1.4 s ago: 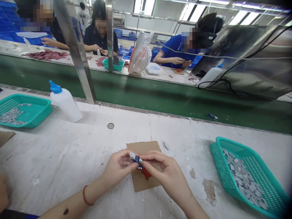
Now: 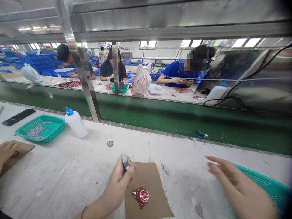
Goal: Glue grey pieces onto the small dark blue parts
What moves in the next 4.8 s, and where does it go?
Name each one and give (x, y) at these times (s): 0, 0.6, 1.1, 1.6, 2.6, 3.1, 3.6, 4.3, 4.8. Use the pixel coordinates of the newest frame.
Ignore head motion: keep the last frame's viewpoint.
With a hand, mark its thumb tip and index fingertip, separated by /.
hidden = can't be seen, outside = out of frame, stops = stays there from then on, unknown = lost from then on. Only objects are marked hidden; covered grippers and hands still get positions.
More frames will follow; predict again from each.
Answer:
small dark blue part: (125, 162) (128, 136) (130, 120) (130, 120) (130, 120) hidden hidden hidden hidden
small dark blue part: (202, 134) (202, 134) (202, 134) (198, 133) (123, 186) (125, 204) (124, 201) (122, 199) (124, 192)
small grey piece: hidden hidden hidden hidden (151, 187) (150, 185) (140, 195) (140, 192) (134, 192)
left hand: (133, 160)/(130, 166) (125, 119)/(124, 115) (147, 121)/(147, 115) (189, 130)/(187, 127) (124, 189)/(124, 183) (128, 209)/(130, 203) (126, 208)/(130, 201) (127, 206)/(128, 198) (132, 197)/(132, 191)

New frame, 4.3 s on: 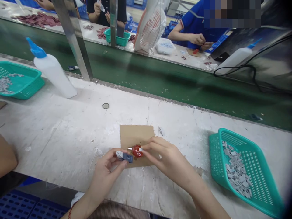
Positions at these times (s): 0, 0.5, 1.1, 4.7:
small dark blue part: (125, 156) (131, 152) (131, 159) (113, 71)
small dark blue part: (255, 117) (255, 117) (255, 117) (187, 108)
white glue bottle with blue nozzle: (54, 72) (54, 72) (54, 72) (99, 176)
small grey piece: (141, 150) (139, 151) (137, 158) hidden
left hand: (127, 159)/(128, 154) (135, 155)/(135, 149) (133, 159)/(136, 153) (99, 175)/(111, 160)
right hand: (145, 150)/(142, 154) (141, 153)/(140, 153) (140, 158)/(135, 163) (185, 106)/(180, 104)

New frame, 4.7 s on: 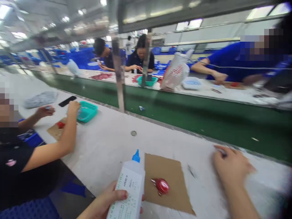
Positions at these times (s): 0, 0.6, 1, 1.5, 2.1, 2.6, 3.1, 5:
small dark blue part: (222, 152) (229, 158) (230, 159) (230, 158) (230, 159) (232, 159) (240, 154) hidden
white glue bottle with blue nozzle: (128, 192) outside outside outside (134, 210) (110, 111) (108, 108) (108, 108)
left hand: (127, 193)/(136, 186) (146, 214)/(145, 215) (149, 213)/(147, 218) (151, 215)/outside (143, 214)/(138, 193) (119, 112)/(108, 107) (118, 124)/(105, 117) unknown
right hand: (221, 149)/(214, 146) (225, 158)/(217, 151) (225, 158)/(217, 151) (225, 158)/(218, 152) (227, 160)/(218, 151) (226, 158)/(221, 149) (231, 154)/(230, 143) outside

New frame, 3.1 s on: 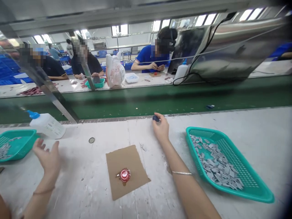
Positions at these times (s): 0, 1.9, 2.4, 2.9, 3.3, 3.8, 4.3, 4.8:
small dark blue part: (156, 119) hidden outside (113, 213) (108, 204) (112, 193) (111, 201) (116, 206)
small grey piece: hidden (157, 172) (155, 174) (119, 174) (118, 171) (103, 190) (105, 201) (110, 209)
right hand: (155, 121)/(154, 114) (162, 178)/(154, 171) (158, 176)/(156, 176) (120, 174)/(117, 177) (117, 171)/(118, 171) (103, 192)/(103, 189) (101, 204)/(104, 204) (103, 198)/(101, 199)

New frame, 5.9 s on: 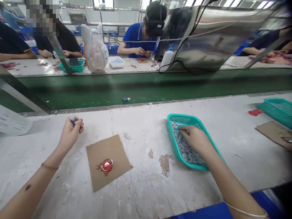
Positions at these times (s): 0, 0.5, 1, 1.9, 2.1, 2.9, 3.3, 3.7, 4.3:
small dark blue part: (73, 120) (81, 98) (70, 101) (70, 101) (70, 101) (70, 101) hidden hidden hidden
small dark blue part: (126, 99) (126, 99) (126, 99) (61, 157) (66, 184) (75, 187) (78, 183) (69, 190) (65, 200)
small grey piece: hidden hidden (140, 153) (128, 155) (104, 164) (96, 163) (76, 181) (78, 187) (76, 199)
left hand: (81, 119)/(77, 120) (81, 101)/(80, 97) (105, 99)/(105, 96) (68, 155)/(73, 151) (71, 182)/(77, 176) (78, 188)/(82, 181) (80, 185)/(85, 178) (79, 189)/(83, 182) (76, 198)/(81, 192)
right hand: (181, 129)/(178, 131) (178, 127)/(179, 130) (142, 154)/(141, 157) (128, 157)/(129, 157) (107, 164)/(103, 165) (95, 164)/(95, 164) (76, 182)/(76, 182) (75, 190)/(66, 195) (67, 183)/(71, 186)

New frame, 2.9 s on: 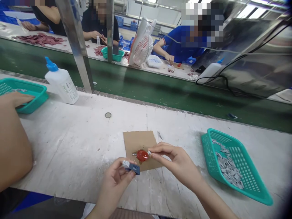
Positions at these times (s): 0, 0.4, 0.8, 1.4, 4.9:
small dark blue part: (132, 167) (139, 164) (138, 168) (142, 176) (144, 89)
small dark blue part: (233, 116) (233, 116) (233, 116) (233, 116) (182, 107)
small grey piece: (150, 153) (147, 163) (143, 168) (148, 178) hidden
left hand: (135, 169)/(134, 164) (142, 167)/(141, 162) (141, 170)/(141, 165) (145, 177)/(145, 174) (183, 109)/(186, 104)
right hand: (150, 153)/(146, 153) (149, 164)/(145, 163) (145, 170)/(140, 172) (149, 162)/(139, 165) (262, 149)/(248, 146)

